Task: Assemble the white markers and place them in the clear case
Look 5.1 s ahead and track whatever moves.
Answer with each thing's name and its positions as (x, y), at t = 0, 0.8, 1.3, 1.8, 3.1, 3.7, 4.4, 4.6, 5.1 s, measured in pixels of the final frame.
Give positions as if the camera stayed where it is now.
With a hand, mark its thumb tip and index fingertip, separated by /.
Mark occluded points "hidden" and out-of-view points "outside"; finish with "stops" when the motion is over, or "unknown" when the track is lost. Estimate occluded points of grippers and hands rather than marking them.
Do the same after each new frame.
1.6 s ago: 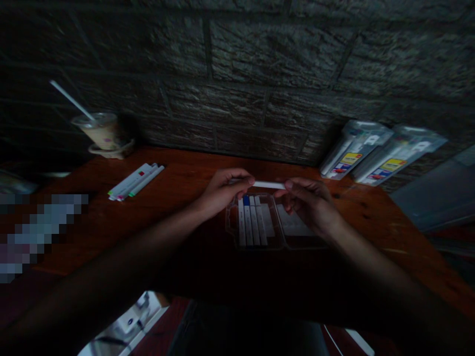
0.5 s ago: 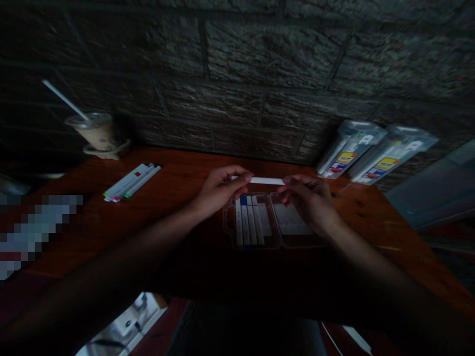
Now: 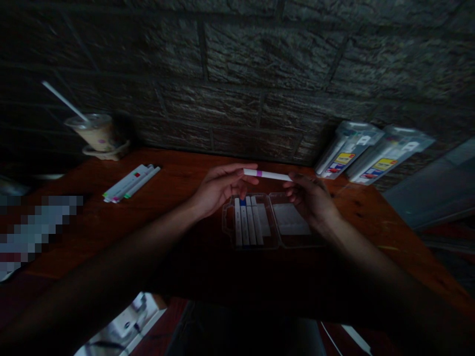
white marker with pink band: (269, 175) (270, 180) (275, 184) (270, 191) (265, 192) (257, 180) stops
left hand: (246, 173)/(258, 167) (251, 177)/(257, 175) (256, 186)/(260, 180) (259, 191)/(257, 191) (258, 187)/(262, 189) (244, 172)/(246, 176) (242, 169)/(244, 175) (243, 171)/(244, 176) (244, 169)/(251, 172)
right hand: (287, 174)/(289, 177) (288, 177)/(290, 180) (281, 180)/(283, 182) (268, 192)/(270, 191) (266, 197)/(267, 195) (277, 185)/(274, 183) (280, 183)/(272, 180) (276, 187)/(272, 180) (280, 178)/(278, 181)

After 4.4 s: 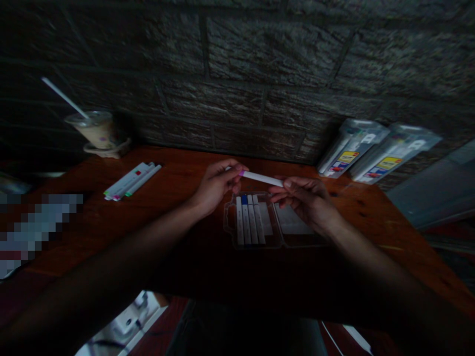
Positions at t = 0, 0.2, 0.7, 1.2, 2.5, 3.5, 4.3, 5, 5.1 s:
white marker with pink band: (258, 177) (259, 178) (261, 176) (266, 174) (266, 180) (265, 195) (265, 185) (261, 180) (261, 180)
left hand: (244, 168)/(246, 173) (245, 169)/(246, 175) (246, 168)/(253, 171) (244, 167)/(258, 166) (255, 177)/(257, 175) (266, 200)/(260, 196) (259, 184)/(260, 183) (255, 177)/(256, 179) (255, 176)/(255, 179)
right hand: (283, 182)/(275, 178) (278, 185)/(275, 179) (283, 176)/(280, 179) (287, 173)/(285, 179) (283, 179)/(283, 181) (266, 198)/(269, 196) (270, 191)/(270, 185) (282, 181)/(273, 180) (283, 181)/(272, 179)

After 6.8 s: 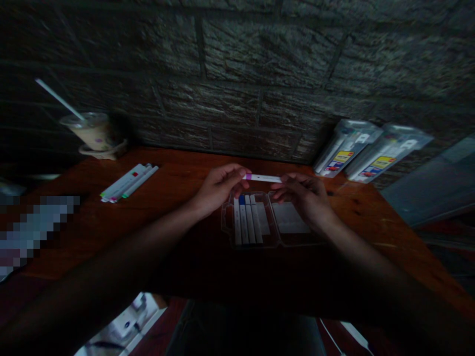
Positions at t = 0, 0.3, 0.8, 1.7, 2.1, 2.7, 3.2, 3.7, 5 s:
white marker with pink band: (261, 178) (269, 175) (271, 176) (264, 187) (262, 195) (261, 190) (253, 184) (253, 181) (252, 178)
left hand: (249, 171)/(251, 176) (249, 172)/(258, 170) (250, 174)/(259, 168) (256, 187)/(252, 186) (262, 198)/(260, 196) (261, 192)/(262, 191) (254, 183)/(253, 183) (252, 181)/(251, 182) (251, 178)/(248, 178)
right hand: (281, 176)/(279, 180) (285, 174)/(286, 177) (286, 174)/(288, 178) (271, 187)/(272, 186) (262, 199)/(264, 196) (264, 196)/(266, 193) (275, 185)/(272, 187) (276, 182)/(271, 180) (276, 183)/(274, 176)

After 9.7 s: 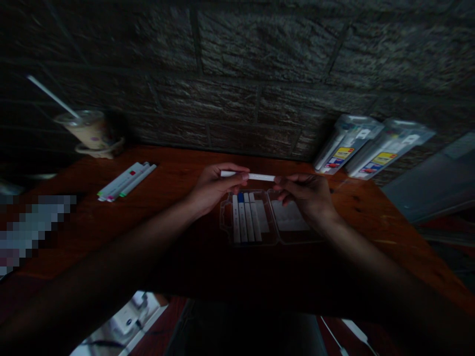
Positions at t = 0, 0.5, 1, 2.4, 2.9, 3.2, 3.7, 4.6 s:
right hand: (274, 178)/(278, 184) (276, 177)/(276, 174) (275, 177)/(278, 176) (277, 177)/(279, 177) (277, 179)/(279, 180) (277, 178)/(279, 180) (280, 177)/(275, 173) (271, 186)/(271, 186)

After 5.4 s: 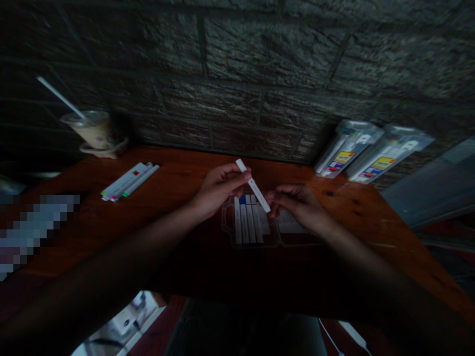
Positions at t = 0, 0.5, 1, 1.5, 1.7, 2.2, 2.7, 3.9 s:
white marker with pink band: (254, 186) (257, 191) (260, 196) (262, 201) (261, 202) (272, 199) (278, 198) (277, 198)
left hand: (254, 176)/(252, 175) (257, 182)/(255, 181) (263, 189)/(262, 182) (261, 185)/(260, 171) (260, 186)/(260, 175) (252, 178)/(255, 173) (252, 181)/(256, 176) (252, 185)/(257, 181)
right hand: (266, 195)/(265, 203) (267, 194)/(265, 202) (261, 205)/(262, 203) (261, 207)/(258, 198) (260, 208)/(256, 197) (268, 200)/(268, 167) (271, 188)/(271, 180) (271, 183)/(270, 188)

